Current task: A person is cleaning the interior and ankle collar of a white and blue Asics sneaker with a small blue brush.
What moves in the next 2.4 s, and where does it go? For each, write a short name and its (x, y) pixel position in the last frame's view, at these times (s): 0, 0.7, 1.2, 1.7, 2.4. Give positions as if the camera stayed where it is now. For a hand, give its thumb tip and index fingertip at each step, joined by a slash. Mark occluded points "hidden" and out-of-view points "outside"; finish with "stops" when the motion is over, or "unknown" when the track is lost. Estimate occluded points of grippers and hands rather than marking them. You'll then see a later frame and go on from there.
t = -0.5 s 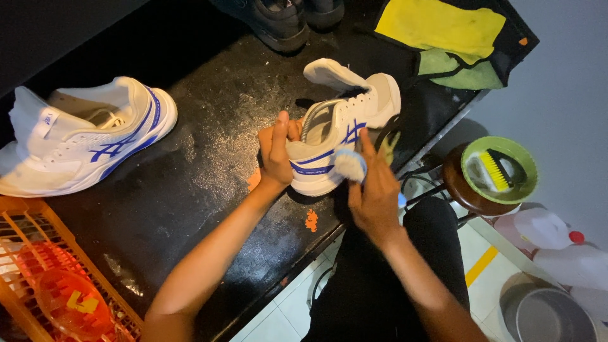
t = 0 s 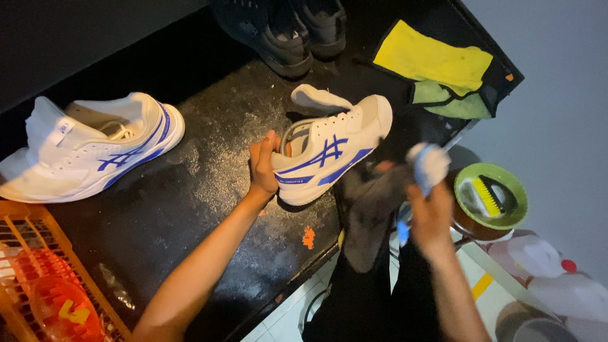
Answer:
small blue brush: (426, 169) (369, 154) (432, 113) (448, 109) (352, 191)
dark gray cloth: (371, 211) (401, 122) (398, 147) stops
left hand: (271, 132)/(287, 162) (272, 138)/(285, 166) (272, 140)/(286, 166) (279, 140)/(294, 166) (272, 149)/(287, 173)
right hand: (413, 176)/(407, 163) (368, 161)/(361, 142) (425, 131)/(431, 115) (437, 123)/(439, 112) (363, 201)/(347, 205)

